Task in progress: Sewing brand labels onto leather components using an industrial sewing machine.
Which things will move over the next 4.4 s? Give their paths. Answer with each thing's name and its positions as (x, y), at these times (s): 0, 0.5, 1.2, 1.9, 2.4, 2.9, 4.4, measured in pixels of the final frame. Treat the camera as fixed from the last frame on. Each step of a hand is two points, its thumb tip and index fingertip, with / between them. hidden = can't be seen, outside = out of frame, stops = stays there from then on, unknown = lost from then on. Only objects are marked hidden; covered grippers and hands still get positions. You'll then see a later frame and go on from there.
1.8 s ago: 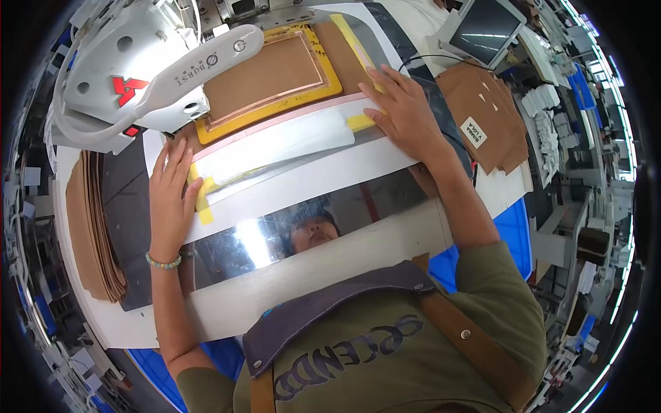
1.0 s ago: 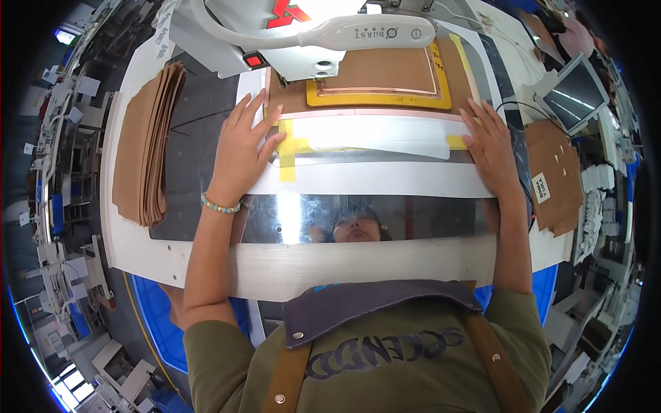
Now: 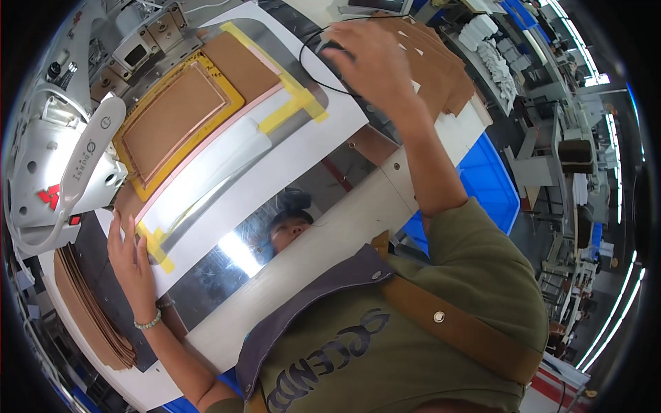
large brown fabric panel: (181, 122) (181, 122) (181, 122) (181, 122) (181, 122) (181, 122) (194, 187)
brown pocket piece with brand label: (411, 70) (399, 63) (171, 126) (172, 122) (179, 118) (177, 111) (194, 170)
left hand: (139, 238)/(130, 213) (136, 244)/(121, 218) (136, 184)/(136, 170) (116, 189)/(114, 174) (130, 161)/(130, 139) (131, 177)/(127, 164) (132, 221)/(133, 207)
right hand: (329, 62)/(326, 46) (406, 58)/(412, 59) (166, 115)/(159, 120) (162, 156)/(148, 172) (168, 153)/(154, 171) (164, 154)/(154, 166) (172, 175)/(162, 180)

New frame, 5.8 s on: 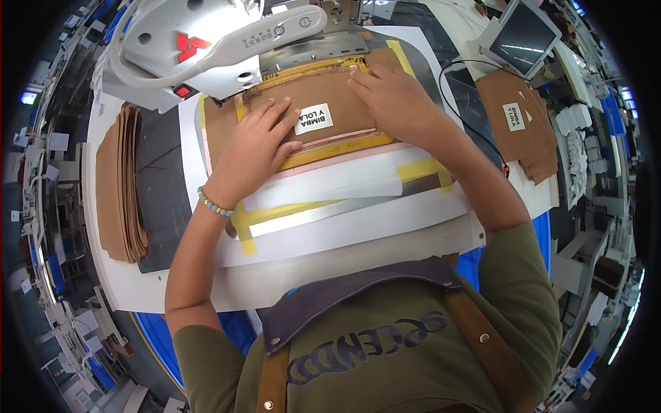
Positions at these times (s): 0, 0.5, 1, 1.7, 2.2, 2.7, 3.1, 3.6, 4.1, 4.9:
large brown fabric panel: (310, 116) (298, 111) (261, 126) (234, 140) (234, 136) (231, 139) (230, 130) (225, 109) (229, 100) (229, 101)
brown pocket piece with brand label: (313, 117) (285, 123) (249, 127) (218, 145) (219, 144) (215, 147) (212, 137) (205, 117) (211, 103) (211, 107)
left hand: (296, 144)/(296, 112) (294, 143)/(294, 113) (288, 142)/(288, 112) (262, 132)/(264, 107) (251, 177)/(259, 148) (255, 174)/(268, 147) (255, 167)/(266, 141) (257, 142)/(263, 118) (248, 117)/(250, 98) (161, 142)/(153, 127)
right hand: (374, 105)/(356, 85) (346, 105)/(330, 90) (319, 110)/(305, 99) (596, 258)/(578, 277) (589, 294)/(568, 318) (350, 121)/(339, 118) (354, 101)/(346, 94) (358, 96)/(351, 91) (355, 100)/(349, 95) (333, 176)/(315, 162)

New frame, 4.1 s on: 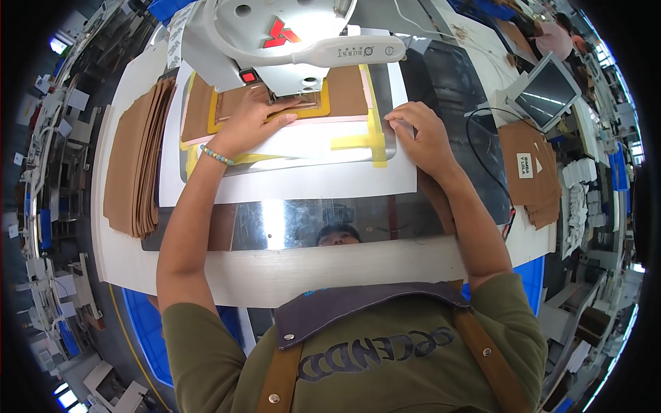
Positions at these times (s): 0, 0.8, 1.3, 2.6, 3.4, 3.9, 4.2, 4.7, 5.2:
large brown fabric panel: (274, 98) (268, 100) (311, 95) (152, 188) (181, 331) hidden hidden hidden hidden
brown pocket piece with brand label: (268, 95) (268, 99) (268, 99) (149, 180) (186, 336) hidden hidden hidden hidden
white reinforcement strip: hidden hidden hidden (375, 131) (353, 127) (342, 116) (415, 110) (393, 75) (364, 98)
left hand: (292, 119)/(297, 102) (194, 122)/(188, 105) (226, 115)/(221, 96) (92, 239)/(78, 222) (164, 350)/(155, 352) (258, 149)/(262, 131) (294, 140)/(288, 117) (300, 147)/(288, 119) (299, 144)/(291, 115)
right hand: (396, 126)/(391, 121) (368, 191)/(355, 175) (380, 190)/(369, 161) (367, 134)/(375, 131) (366, 128)/(368, 125) (370, 115)/(368, 113) (374, 83)/(381, 88) (335, 99)/(348, 100) (347, 85)/(349, 84)

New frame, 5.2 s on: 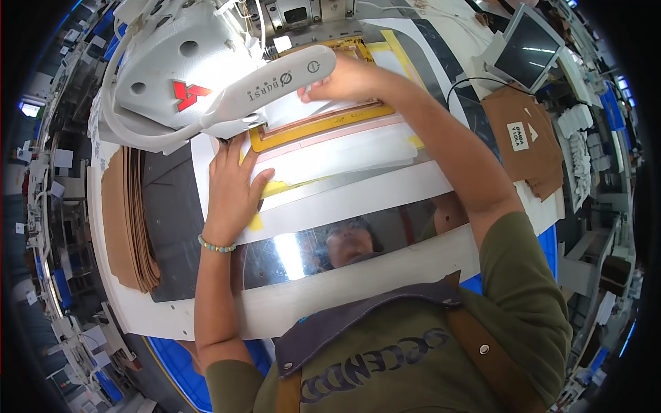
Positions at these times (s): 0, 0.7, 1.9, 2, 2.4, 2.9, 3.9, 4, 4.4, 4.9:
white reinforcement strip: (325, 106) (344, 77) (352, 77) (354, 77) (354, 79) (354, 90) hidden hidden hidden hidden
left hand: (270, 173)/(255, 144) (277, 181)/(258, 147) (266, 162)/(250, 137) (266, 161)/(251, 136) (261, 162)/(252, 136) (261, 161)/(253, 136) (224, 161)/(216, 139) (194, 157)/(188, 139) (168, 186)/(150, 155) (128, 195)/(125, 192)
right hand: (303, 98)/(306, 95) (351, 97)/(353, 99) (360, 90)/(356, 92) (361, 91)/(357, 92) (368, 98)/(361, 95) (372, 95)/(364, 98) (258, 116)/(251, 110) (288, 118)/(272, 109) (303, 126)/(301, 127) (328, 124)/(322, 124)

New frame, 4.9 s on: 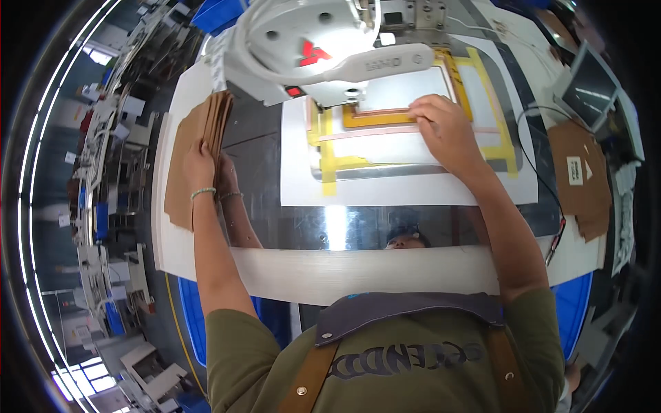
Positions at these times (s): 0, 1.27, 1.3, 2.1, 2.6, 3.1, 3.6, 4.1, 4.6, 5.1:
large brown fabric panel: (188, 160) (188, 153) (176, 156) (250, 150) (255, 141) (329, 119) (398, 95) (416, 95) stops
left hand: (204, 143)/(202, 140) (182, 147)/(185, 147) (171, 153)/(176, 153) (267, 180)/(275, 161) (220, 204)/(220, 190) (274, 176)/(270, 152) (326, 156)/(328, 129) (317, 157)/(318, 127) stops
right hand: (414, 118)/(409, 116) (424, 117)/(418, 116) (422, 116)/(415, 115) (350, 165)/(331, 154) (335, 149)/(330, 147) (418, 137)/(420, 139) (487, 136)/(483, 121) (475, 151)/(482, 119) (477, 148)/(486, 118) (489, 143)/(496, 116)

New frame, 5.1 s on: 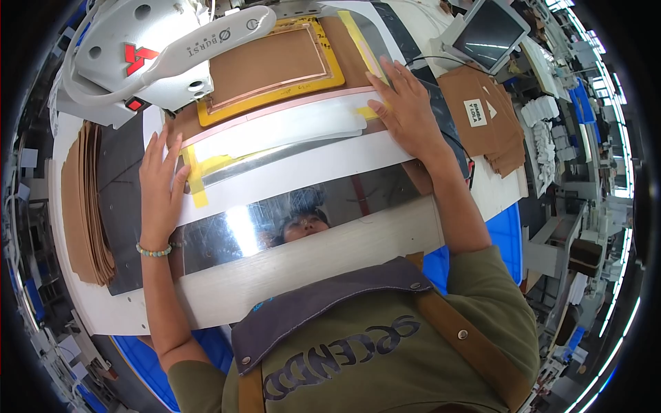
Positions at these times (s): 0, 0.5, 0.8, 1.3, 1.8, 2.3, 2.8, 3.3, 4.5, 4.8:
left hand: (183, 165)/(177, 135) (185, 165)/(177, 140) (186, 162)/(176, 134) (187, 164)/(182, 136) (162, 138)/(163, 114) (179, 122)/(174, 120) (177, 123)/(173, 116) (170, 125)/(171, 116) (148, 121)/(144, 107) (163, 117)/(156, 103)
right hand: (369, 104)/(374, 75) (371, 103)/(374, 77) (377, 100)/(379, 73) (372, 105)/(369, 79) (376, 64)/(369, 40) (346, 62)/(345, 36) (352, 62)/(348, 35) (355, 61)/(348, 36) (471, 89)/(479, 80) (480, 99)/(489, 100)

